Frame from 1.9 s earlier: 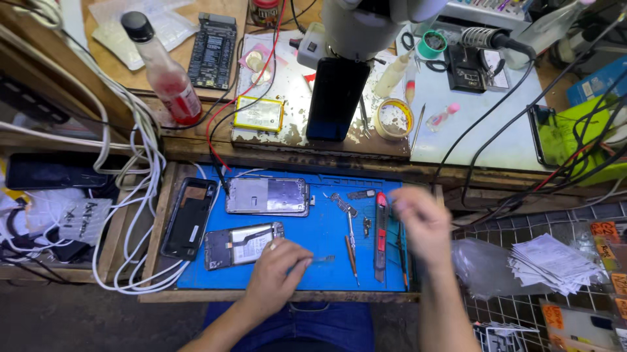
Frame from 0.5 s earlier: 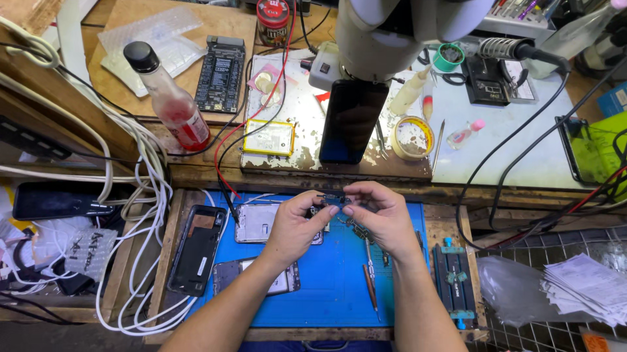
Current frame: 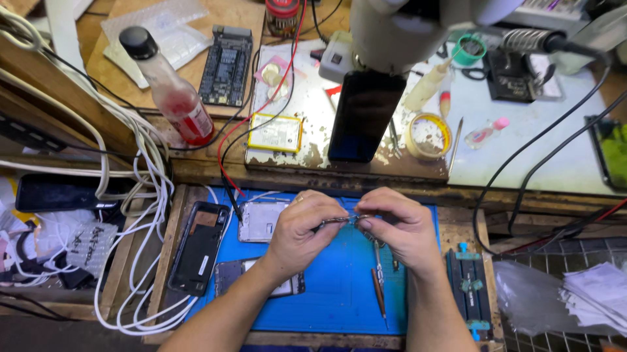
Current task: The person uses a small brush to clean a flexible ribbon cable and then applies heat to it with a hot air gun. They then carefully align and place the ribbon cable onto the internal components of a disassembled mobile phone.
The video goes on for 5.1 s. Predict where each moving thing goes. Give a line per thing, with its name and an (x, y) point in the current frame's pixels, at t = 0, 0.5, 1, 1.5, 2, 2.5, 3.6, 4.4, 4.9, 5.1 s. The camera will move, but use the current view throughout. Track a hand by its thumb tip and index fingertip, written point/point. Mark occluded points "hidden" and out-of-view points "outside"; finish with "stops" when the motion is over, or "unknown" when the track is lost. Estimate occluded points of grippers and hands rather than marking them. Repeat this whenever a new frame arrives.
small circuit board with orange ribbon cable and thin white wire: (345, 219) (358, 275) (357, 256) (343, 210) (341, 209) (343, 213) (354, 225) (342, 219) (348, 224) (349, 225)
left hand: (341, 223)/(342, 215) (345, 229)/(342, 215) (337, 220)/(335, 213) (334, 223)/(337, 213) (335, 224)/(336, 218) (340, 234)/(334, 223) (352, 240)/(349, 214) (338, 225)/(336, 218) (342, 233)/(339, 224) (343, 235)/(339, 224)
right hand: (362, 224)/(361, 211) (440, 333)/(441, 337) (403, 306)/(414, 306) (365, 220)/(362, 209) (365, 224)/(361, 210) (365, 220)/(360, 205) (368, 224)/(358, 217) (359, 221)/(358, 217) (365, 230)/(362, 220) (366, 230)/(361, 221)

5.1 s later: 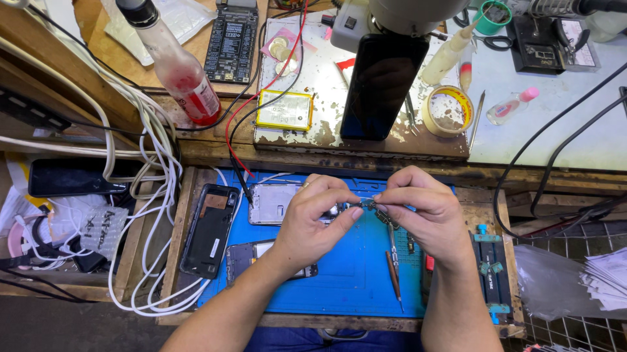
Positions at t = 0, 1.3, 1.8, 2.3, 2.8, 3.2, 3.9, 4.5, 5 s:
small circuit board with orange ribbon cable and thin white wire: (364, 203) (363, 211) (363, 210) (358, 206) (359, 205) (361, 210) (362, 192) (359, 193) (362, 188)
left hand: (359, 214)/(355, 202) (359, 206)/(355, 202) (358, 203)/(353, 203) (350, 195)/(349, 200) (350, 196)/(348, 198) (355, 199)/(353, 199) (352, 201)/(347, 182) (348, 203)/(346, 187) (344, 199)/(341, 182)
right hand: (383, 208)/(378, 199) (371, 198)/(372, 201) (375, 197)/(372, 199) (369, 204)/(362, 185) (364, 205)/(357, 189) (365, 202)/(359, 192) (378, 185)/(376, 177) (378, 184)/(375, 181) (380, 180)/(377, 178)

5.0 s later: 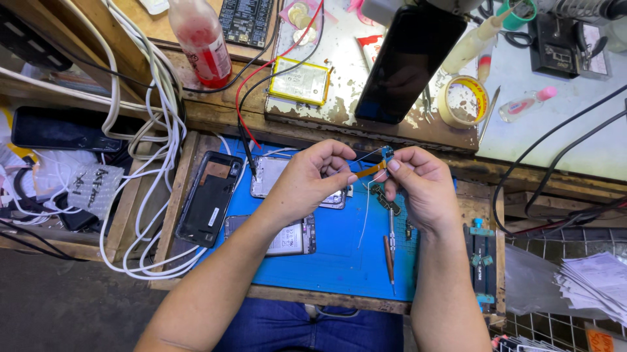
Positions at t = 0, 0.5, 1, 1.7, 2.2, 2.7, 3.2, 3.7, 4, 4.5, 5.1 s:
small circuit board with orange ribbon cable and thin white wire: (374, 168) (362, 184) (353, 188) (358, 183) (357, 176) (349, 184) (298, 219) (299, 224) (299, 227) (305, 229) hidden
left hand: (355, 178)/(354, 160) (356, 172)/(357, 169) (358, 172)/(356, 175) (358, 173)/(356, 169) (355, 170)/(349, 163) (354, 170)/(347, 165) (304, 208)/(299, 207) (295, 226)/(290, 216) (295, 247)/(296, 222) (306, 250)/(307, 222) (309, 250)/(309, 225)
right hand: (393, 162)/(390, 160) (380, 175)/(375, 175) (371, 181)/(367, 178) (371, 178)/(369, 176) (369, 176)/(366, 173) (366, 180)/(364, 175) (321, 217)/(316, 223) (324, 209)/(320, 206) stops

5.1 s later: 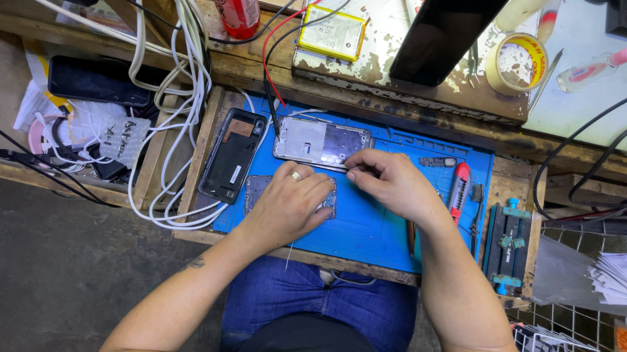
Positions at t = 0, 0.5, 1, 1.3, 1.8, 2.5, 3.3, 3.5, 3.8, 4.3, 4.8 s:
left hand: (330, 214)/(332, 188) (330, 213)/(328, 194) (328, 217)/(329, 195) (329, 218)/(329, 197) (320, 219)/(323, 193) (312, 193)/(304, 192) (313, 175)/(306, 179) (315, 175)/(307, 179) (322, 178)/(312, 179) (326, 174)/(317, 177) (316, 182)/(315, 182)
right hand: (350, 175)/(347, 167) (350, 175)/(348, 167) (350, 183)/(344, 176) (344, 196)/(336, 183) (346, 199)/(332, 189) stops

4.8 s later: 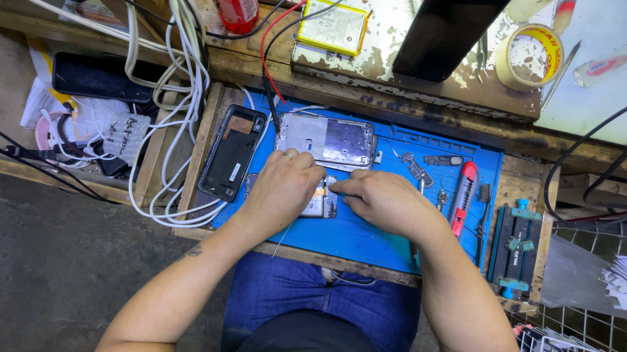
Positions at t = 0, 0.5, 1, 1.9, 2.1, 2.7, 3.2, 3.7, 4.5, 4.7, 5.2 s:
small circuit board with orange ribbon cable and thin white wire: (323, 192) (325, 192) (322, 192) (313, 194) stops
left hand: (316, 181)/(315, 182) (312, 191)/(318, 180) (309, 192)/(318, 179) (290, 193)/(301, 175) (284, 193)/(296, 173) (261, 198)/(270, 171) (287, 234)/(288, 212) (301, 257)/(313, 239) (315, 236)/(315, 208) (315, 236)/(315, 206) (310, 232)/(304, 196)
right hand: (349, 202)/(333, 189) (349, 201)/(333, 189) (348, 196)/(332, 178) (347, 196)/(330, 178) (348, 197)/(331, 179) (350, 196)/(332, 178) (335, 202)/(332, 177) (338, 200)/(331, 176) (333, 199)/(337, 185) stops

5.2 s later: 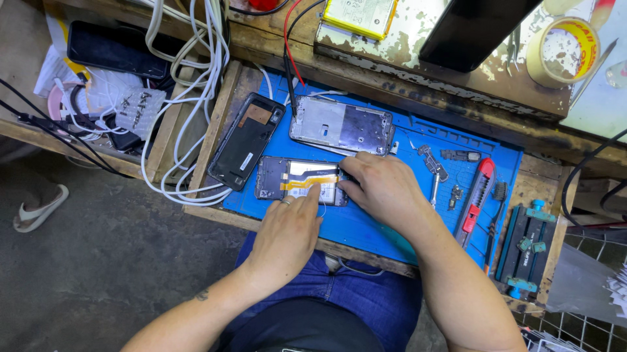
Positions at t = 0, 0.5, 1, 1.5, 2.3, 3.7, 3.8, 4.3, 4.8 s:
left hand: (320, 221)/(316, 184) (323, 222)/(321, 194) (332, 228)/(333, 200) (337, 237)/(339, 200) (326, 193)/(321, 191) (334, 172)/(323, 177) (335, 171)/(324, 176) (328, 211)/(332, 191) (328, 228)/(334, 200)

